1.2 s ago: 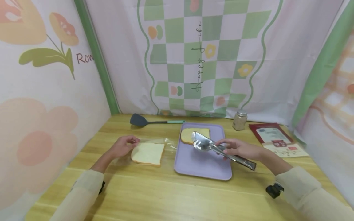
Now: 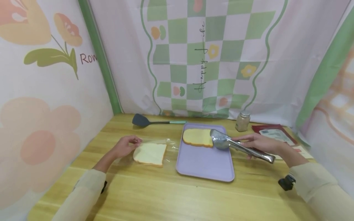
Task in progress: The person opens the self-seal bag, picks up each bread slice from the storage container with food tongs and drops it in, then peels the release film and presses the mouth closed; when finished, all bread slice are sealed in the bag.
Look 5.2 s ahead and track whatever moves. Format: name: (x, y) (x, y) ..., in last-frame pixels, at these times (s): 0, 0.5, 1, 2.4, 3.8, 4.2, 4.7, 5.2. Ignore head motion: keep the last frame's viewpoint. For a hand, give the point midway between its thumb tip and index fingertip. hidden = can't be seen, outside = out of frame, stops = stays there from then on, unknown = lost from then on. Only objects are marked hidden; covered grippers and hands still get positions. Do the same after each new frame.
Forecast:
metal food tongs: (241, 147) (239, 145) (233, 144) (237, 151) (219, 164) (213, 166) (204, 168) (195, 166)
yellow bread slice: (197, 138) (197, 138) (198, 138) (198, 140) (179, 153) (174, 153) (167, 154) (159, 151)
right hand: (244, 142) (242, 140) (236, 140) (239, 148) (221, 161) (214, 162) (206, 163) (198, 161)

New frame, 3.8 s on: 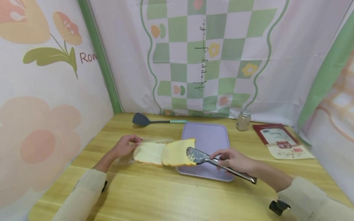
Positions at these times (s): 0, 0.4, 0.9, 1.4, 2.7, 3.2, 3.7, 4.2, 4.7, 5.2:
metal food tongs: (219, 165) (212, 166) (204, 168) (194, 166) (180, 166) (180, 164) (194, 164) (209, 163) (237, 163) (255, 161)
yellow bread slice: (179, 153) (173, 153) (167, 154) (159, 151) (149, 151) stops
right hand: (221, 161) (214, 162) (206, 163) (197, 161) (183, 160) (184, 158) (196, 156) (213, 157) (239, 158) (261, 158)

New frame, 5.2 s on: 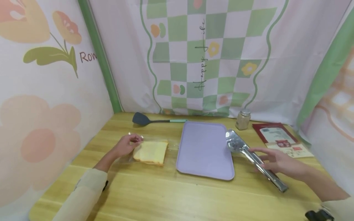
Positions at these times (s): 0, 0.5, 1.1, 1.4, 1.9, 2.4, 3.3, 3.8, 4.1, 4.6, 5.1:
yellow bread slice: (151, 152) (151, 152) (151, 152) (151, 152) (151, 152) (151, 152) (148, 153) (142, 155) stops
clear self-seal bag: (154, 152) (154, 152) (154, 151) (153, 151) (154, 152) (153, 152) (152, 155) (147, 157) (148, 158) stops
left hand: (149, 143) (149, 143) (149, 143) (149, 144) (149, 144) (160, 138) (166, 140) (159, 142) (159, 142) (161, 142) (168, 138)
right hand: (261, 156) (263, 155) (259, 159) (257, 158) (243, 150) (199, 165) (170, 176) (165, 181) (168, 182) (168, 185) (176, 172)

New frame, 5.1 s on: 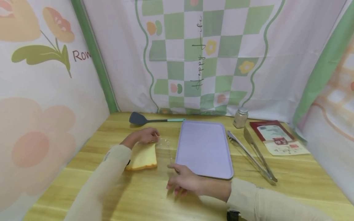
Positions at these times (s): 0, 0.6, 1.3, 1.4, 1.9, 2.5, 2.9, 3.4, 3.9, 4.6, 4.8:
right hand: (175, 173) (183, 148) (176, 139) (175, 140) (175, 142) (175, 141) (175, 139) (176, 142) (177, 143) stops

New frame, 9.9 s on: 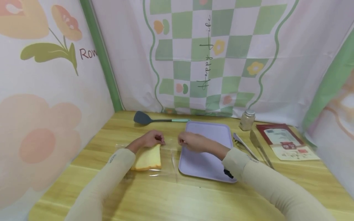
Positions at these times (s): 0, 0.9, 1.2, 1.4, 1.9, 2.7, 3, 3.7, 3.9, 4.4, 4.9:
thin clear release film strip: (174, 157) (174, 160) (175, 162) (177, 166) (181, 171) (190, 181) (196, 184) (224, 197) (240, 190) (279, 163) (317, 156)
right hand: (188, 144) (188, 153) (189, 156) (190, 158) (196, 166) (212, 188) (221, 193) (248, 202) (263, 188) (298, 161) (333, 159)

